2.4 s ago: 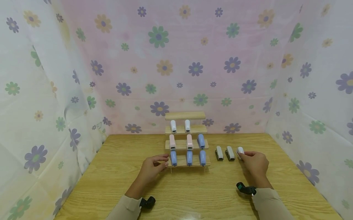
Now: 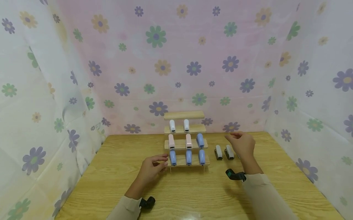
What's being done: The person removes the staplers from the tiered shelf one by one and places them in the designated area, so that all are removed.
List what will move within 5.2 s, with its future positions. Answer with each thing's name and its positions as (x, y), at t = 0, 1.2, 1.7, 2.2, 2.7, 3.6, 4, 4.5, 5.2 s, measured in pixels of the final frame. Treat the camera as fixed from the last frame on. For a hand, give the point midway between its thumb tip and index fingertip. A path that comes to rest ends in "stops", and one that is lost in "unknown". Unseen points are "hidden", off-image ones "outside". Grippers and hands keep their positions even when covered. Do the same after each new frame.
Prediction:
white mini stapler: (186, 125) (186, 125) (186, 125) (186, 125) (187, 125) (188, 124) (196, 123) (208, 127) (223, 132)
right hand: (231, 134) (207, 126) (198, 125) (191, 125) (187, 126) (192, 125) (201, 125) (213, 129) (229, 134)

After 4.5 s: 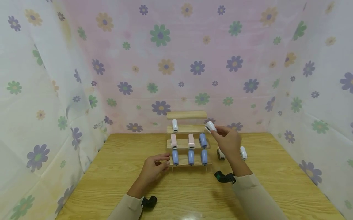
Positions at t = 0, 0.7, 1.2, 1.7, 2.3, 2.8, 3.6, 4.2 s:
white mini stapler: (211, 127) (226, 132) (234, 136) (243, 139) (249, 144) (250, 147) (251, 150) (251, 151)
right hand: (216, 129) (232, 134) (241, 138) (250, 140) (255, 145) (256, 148) (257, 152) (258, 153)

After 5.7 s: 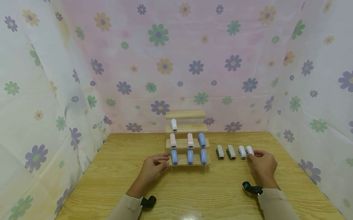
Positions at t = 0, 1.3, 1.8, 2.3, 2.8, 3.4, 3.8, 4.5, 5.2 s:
right hand: (255, 154) (246, 136) (234, 133) (225, 130) (212, 126) (198, 125) (188, 123) (176, 125) (176, 128)

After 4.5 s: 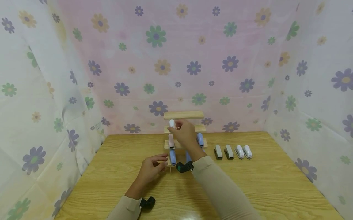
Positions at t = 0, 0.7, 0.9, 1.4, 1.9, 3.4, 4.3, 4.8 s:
white mini stapler: (172, 124) (172, 125) (172, 125) (179, 125) (188, 126) (219, 133) (238, 139) (248, 142)
right hand: (174, 125) (174, 128) (175, 128) (181, 126) (192, 127) (225, 134) (244, 141) (254, 144)

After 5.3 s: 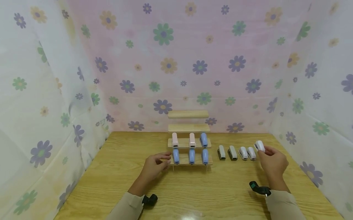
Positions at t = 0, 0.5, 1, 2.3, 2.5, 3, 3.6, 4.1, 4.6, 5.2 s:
right hand: (266, 149) (266, 153) (266, 154) (266, 157) (265, 156) (268, 154) (260, 141) (248, 136) (234, 134) (220, 135)

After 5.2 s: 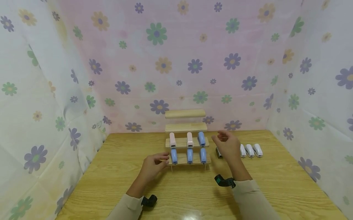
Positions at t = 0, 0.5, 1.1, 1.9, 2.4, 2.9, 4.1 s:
blue mini stapler: (201, 139) (201, 139) (201, 138) (202, 138) (202, 139) (208, 141) (220, 150)
right hand: (218, 134) (210, 137) (205, 140) (206, 141) (205, 141) (212, 144) (226, 155)

